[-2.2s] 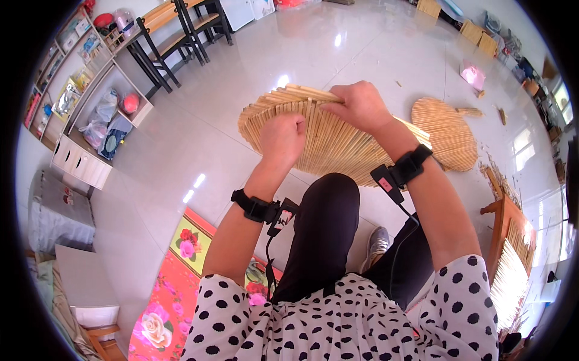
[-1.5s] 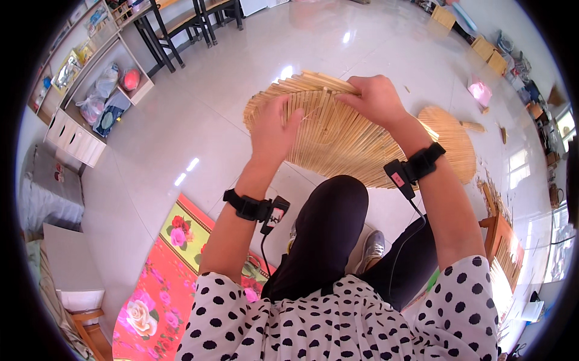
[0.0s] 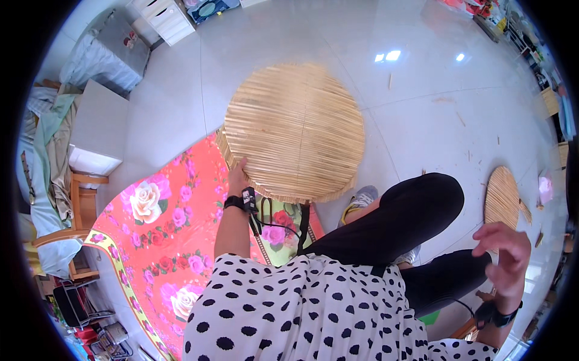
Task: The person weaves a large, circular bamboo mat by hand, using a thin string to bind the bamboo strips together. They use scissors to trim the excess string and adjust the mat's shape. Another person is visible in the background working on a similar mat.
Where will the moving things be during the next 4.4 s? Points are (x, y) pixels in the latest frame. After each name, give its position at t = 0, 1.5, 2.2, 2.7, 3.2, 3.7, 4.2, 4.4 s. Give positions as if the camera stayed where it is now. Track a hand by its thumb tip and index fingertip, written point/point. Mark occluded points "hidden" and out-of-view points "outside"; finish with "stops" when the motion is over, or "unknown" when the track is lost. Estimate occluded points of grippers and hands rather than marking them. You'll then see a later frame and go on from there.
round woven bamboo mat: (294, 133) (305, 145) stops
left hand: (245, 158)/(245, 156) (352, 90)/(340, 64) (454, 169)/(482, 154) (416, 181)/(419, 175) (418, 164)/(411, 165) (422, 211)/(424, 216) (500, 217)/(510, 213) (530, 196)/(536, 193)

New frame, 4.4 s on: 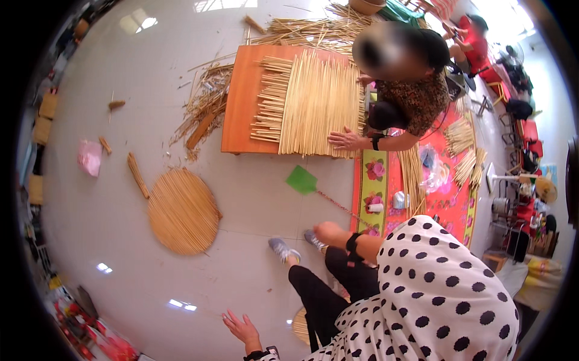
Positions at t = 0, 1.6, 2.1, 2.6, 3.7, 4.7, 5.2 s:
right hand: (318, 235)/(319, 235) outside unknown

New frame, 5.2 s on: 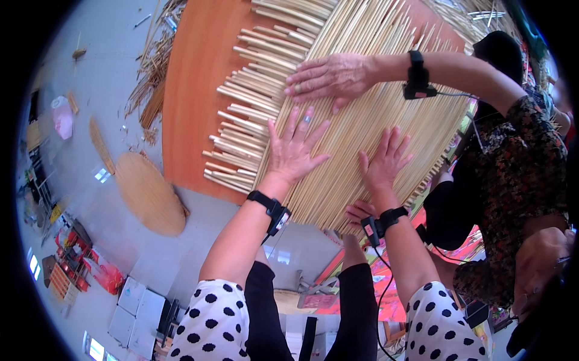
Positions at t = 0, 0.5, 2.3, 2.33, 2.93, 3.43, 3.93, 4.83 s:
left hand: (340, 156)/(343, 121) (336, 158)/(339, 124) (325, 155)/(328, 123) (325, 154)/(328, 123) (330, 142)/(329, 110) (333, 142)/(330, 109) (307, 176)/(295, 153) (307, 198)/(295, 180)
right hand: (370, 155)/(401, 132) (367, 158)/(397, 134) (357, 156)/(387, 133) (356, 156)/(386, 134) (362, 141)/(393, 120) (368, 135)/(397, 116) unknown

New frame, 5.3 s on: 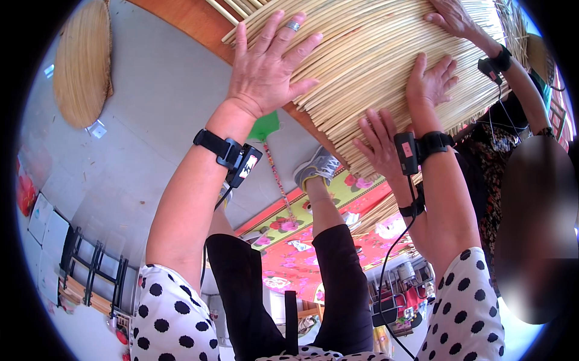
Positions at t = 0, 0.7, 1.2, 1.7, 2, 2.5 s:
left hand: (313, 79)/(322, 36) (315, 79)/(326, 35) (337, 95)/(356, 52) (339, 98)/(354, 49) (344, 96)/(344, 35) (303, 68)/(291, 4)

